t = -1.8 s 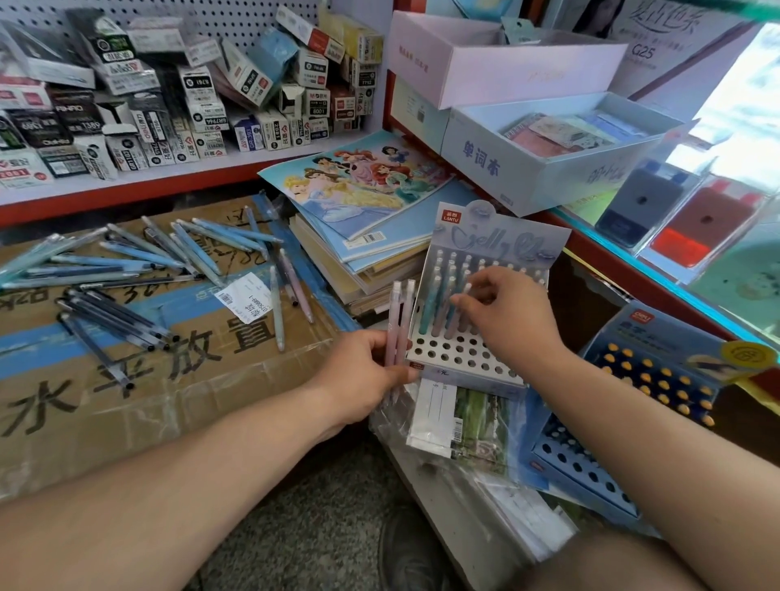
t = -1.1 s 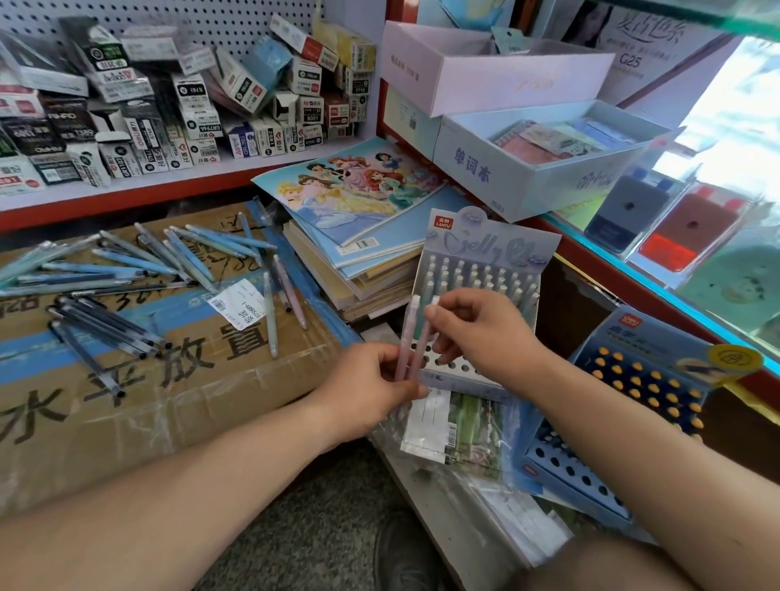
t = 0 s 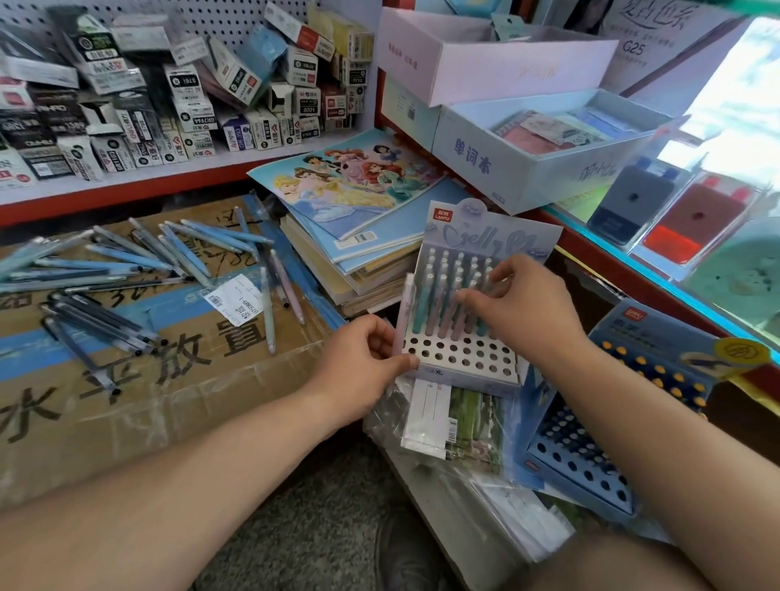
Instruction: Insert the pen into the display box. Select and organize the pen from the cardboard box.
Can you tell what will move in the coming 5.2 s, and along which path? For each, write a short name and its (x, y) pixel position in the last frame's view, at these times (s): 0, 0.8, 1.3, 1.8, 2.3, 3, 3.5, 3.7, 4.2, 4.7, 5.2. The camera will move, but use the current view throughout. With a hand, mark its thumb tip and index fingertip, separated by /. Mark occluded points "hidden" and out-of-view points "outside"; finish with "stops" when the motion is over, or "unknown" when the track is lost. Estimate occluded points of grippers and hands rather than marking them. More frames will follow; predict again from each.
pink gel pen: (402, 317) (495, 299) (480, 317) (473, 321) hidden hidden hidden hidden hidden hidden hidden
pile of loose pens: (122, 278) (122, 278) (122, 278) (122, 278) (122, 278) (121, 273) (104, 302) (107, 298) (111, 322) (96, 325) (60, 328)
white price label: (236, 300) (236, 300) (236, 300) (236, 300) (236, 300) (236, 300) (242, 317) (234, 308) hidden hidden hidden
left hand: (419, 359)/(401, 344) (422, 348)/(405, 307) (420, 356)/(412, 323) (398, 330)/(385, 290) (175, 330)/(152, 294) (105, 263)/(54, 232) (115, 308)/(88, 286) (97, 287)/(49, 258) (88, 304)/(75, 280) (88, 334)/(43, 301) (113, 334)/(69, 297)
right hand: (461, 286)/(486, 283) (508, 275)/(514, 272) (486, 302)/(494, 302) (467, 291)/(479, 303) (247, 319)/(254, 317) (165, 252)/(179, 216) (161, 303)/(147, 264) (135, 281)/(134, 243) (105, 292)/(94, 269) (215, 283)/(234, 253) (166, 256)/(175, 248)

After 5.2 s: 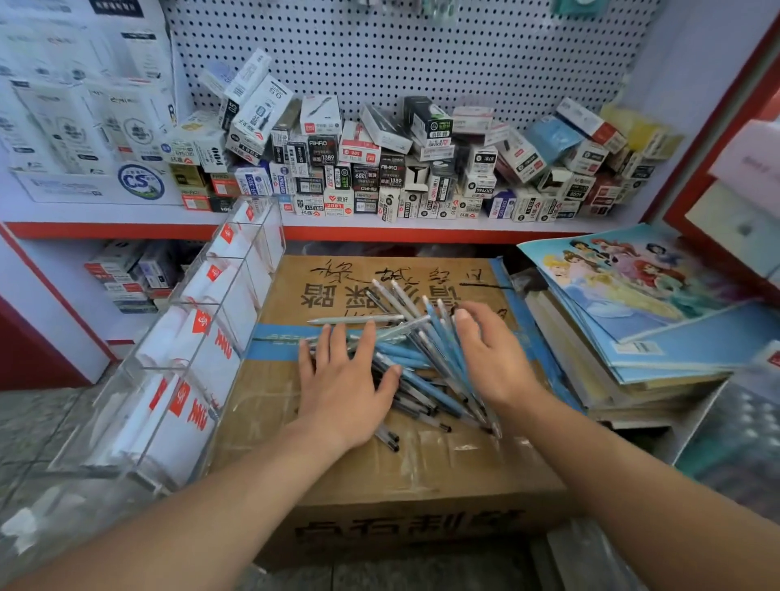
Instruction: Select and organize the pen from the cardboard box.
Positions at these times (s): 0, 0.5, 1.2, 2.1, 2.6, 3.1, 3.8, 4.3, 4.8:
bunch of blue and grey pens: hidden hidden hidden (398, 389) (397, 395) (402, 378) (388, 388) (386, 383) (388, 374)
left hand: (396, 359)/(371, 316) (376, 372)/(366, 342) (371, 411)/(371, 416) (403, 417)/(404, 408) (402, 420)/(401, 409) (421, 406)/(425, 394) (399, 406)/(401, 398) (405, 411)/(407, 395) (417, 410)/(417, 389)
right hand: (462, 311)/(457, 301) (466, 372)/(474, 370) (453, 390)/(471, 380) (496, 389)/(507, 392) (476, 417)/(488, 409) (420, 424)/(426, 413) (461, 397)/(465, 393) (459, 393)/(454, 398) (407, 421)/(408, 413)

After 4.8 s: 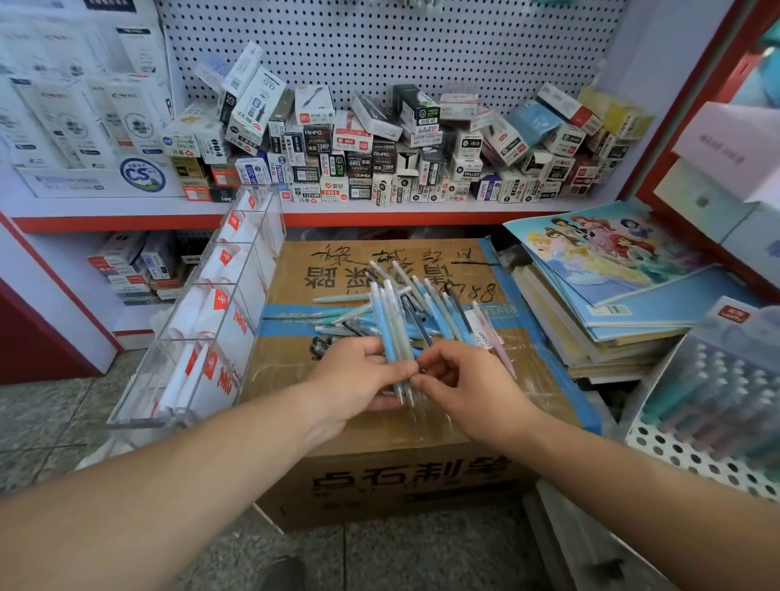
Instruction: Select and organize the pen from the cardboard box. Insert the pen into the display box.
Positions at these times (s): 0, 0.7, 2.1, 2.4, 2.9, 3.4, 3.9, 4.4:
bunch of blue and grey pens: (391, 339) (383, 340) (372, 341) (369, 341) (384, 339) (540, 347) (684, 398) (675, 401)
blue gel pen: hidden hidden (456, 317) (456, 317) (462, 317) (728, 342) outside outside
blue gel pen: hidden hidden (384, 335) (381, 338) (397, 339) (561, 352) (715, 405) (699, 409)
left hand: (418, 368)/(417, 352) (404, 371)/(402, 355) (391, 372)/(389, 354) (386, 370)/(384, 351) (401, 368)/(401, 355) (551, 386)/(554, 368) (707, 444)/(697, 423) (697, 453)/(686, 427)
right hand: (410, 378)/(410, 371) (444, 349)/(456, 349) (394, 377)/(390, 373) (455, 342)/(471, 339) (471, 345)/(475, 332) (679, 363)/(693, 369) outside outside

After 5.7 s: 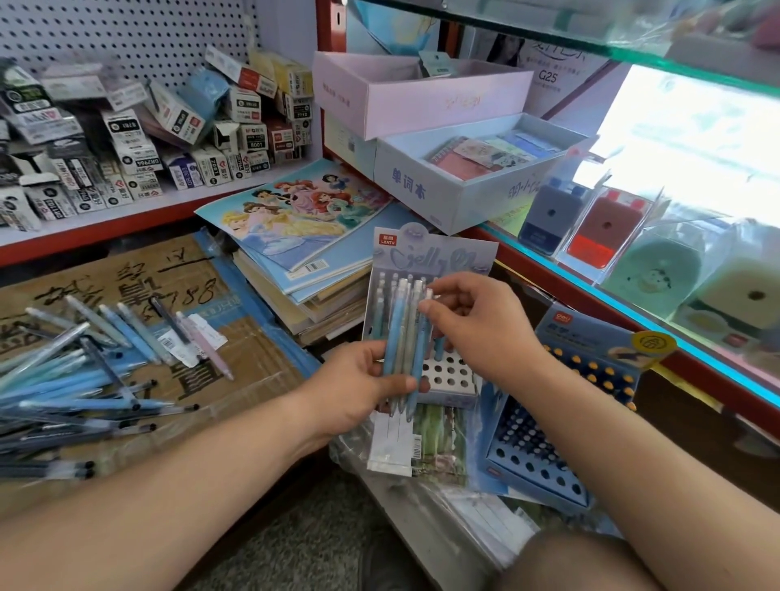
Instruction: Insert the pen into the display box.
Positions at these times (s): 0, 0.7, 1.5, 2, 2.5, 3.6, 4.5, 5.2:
bunch of blue and grey pens: (403, 341) (385, 340) (391, 343) (380, 337) (380, 343) (390, 352) (322, 343) (334, 337)
blue gel pen: (420, 341) (460, 325) (455, 334) (455, 334) (455, 334) hidden hidden hidden
grey-green gel pen: hidden (398, 338) (402, 341) (461, 315) (472, 328) hidden hidden hidden
grey-green gel pen: hidden hidden hidden hidden hidden (397, 360) (382, 325) (373, 342)
left hand: (412, 384)/(418, 362) (402, 383)/(399, 362) (405, 388)/(404, 370) (392, 383)/(395, 364) (397, 386)/(398, 368) (400, 389)/(406, 376) (344, 371)/(348, 363) (337, 378)/(344, 352)
right hand: (423, 299)/(425, 289) (464, 293)/(470, 285) (460, 296)/(469, 294) (466, 282)/(472, 279) (472, 299)/(478, 296) (407, 302)/(412, 289) (381, 298)/(391, 295) (365, 318)/(382, 321)

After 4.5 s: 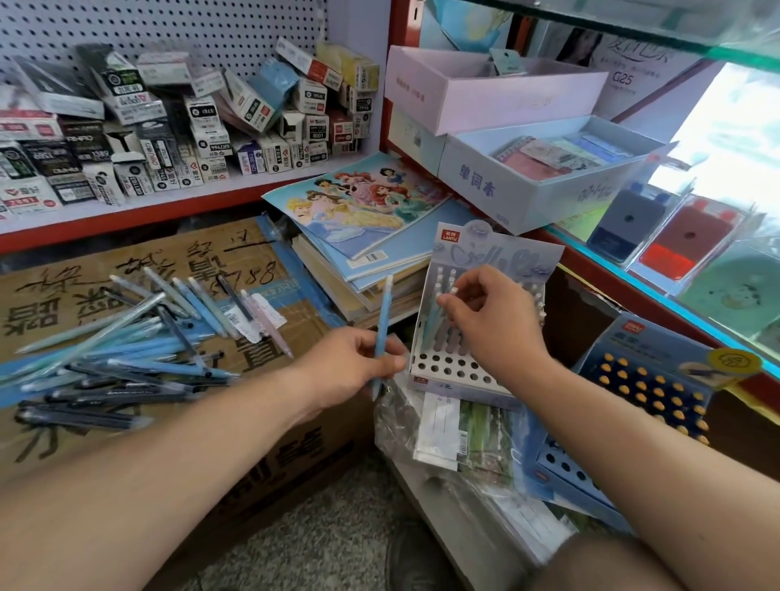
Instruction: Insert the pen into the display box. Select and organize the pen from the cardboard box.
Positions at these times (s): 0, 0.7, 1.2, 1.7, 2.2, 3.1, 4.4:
bunch of blue and grey pens: (383, 331) (392, 327) (433, 327) (463, 319) (446, 333) hidden hidden
grey-green gel pen: (441, 319) (428, 335) (429, 333) (430, 331) (430, 331) hidden hidden
bunch of pink, grey and blue pens: (266, 323) (266, 323) (266, 323) (266, 323) (266, 323) hidden (168, 318)
left hand: (403, 361)/(407, 353) (393, 366)/(401, 342) (426, 363)/(427, 338) (424, 362)/(422, 332) (425, 373)/(424, 334) (298, 327)/(285, 295) (114, 353)/(116, 334)
right hand: (444, 292)/(455, 290) (424, 310)/(439, 316) (444, 298)/(443, 300) (472, 299)/(470, 300) (447, 314)/(448, 317) (365, 360)/(369, 348) (192, 343)/(192, 326)

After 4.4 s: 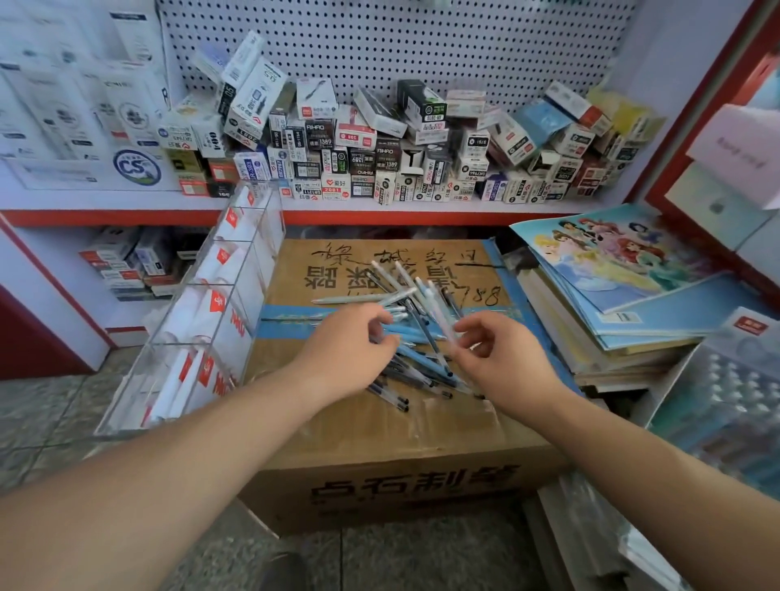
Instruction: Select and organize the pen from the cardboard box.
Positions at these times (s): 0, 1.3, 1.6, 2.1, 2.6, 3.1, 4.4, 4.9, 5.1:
bunch of pink, grey and blue pens: (441, 317) (328, 335) (350, 333) (349, 348) (347, 351) (360, 346) (347, 334) (356, 341) (350, 341)
left hand: (401, 332)/(396, 315) (339, 336)/(343, 331) (362, 337)/(370, 330) (360, 349)/(365, 345) (361, 367)/(364, 346) (374, 363)/(378, 350) (364, 353)/(370, 336) (374, 373)/(377, 345) (369, 371)/(367, 346)
right hand: (452, 344)/(454, 330) (381, 317)/(375, 317) (371, 334)/(378, 325) (410, 348)/(412, 343) (401, 362)/(408, 348) (407, 317)/(410, 320) (379, 328)/(379, 323) (370, 352)/(376, 342) (377, 340)/(376, 335)

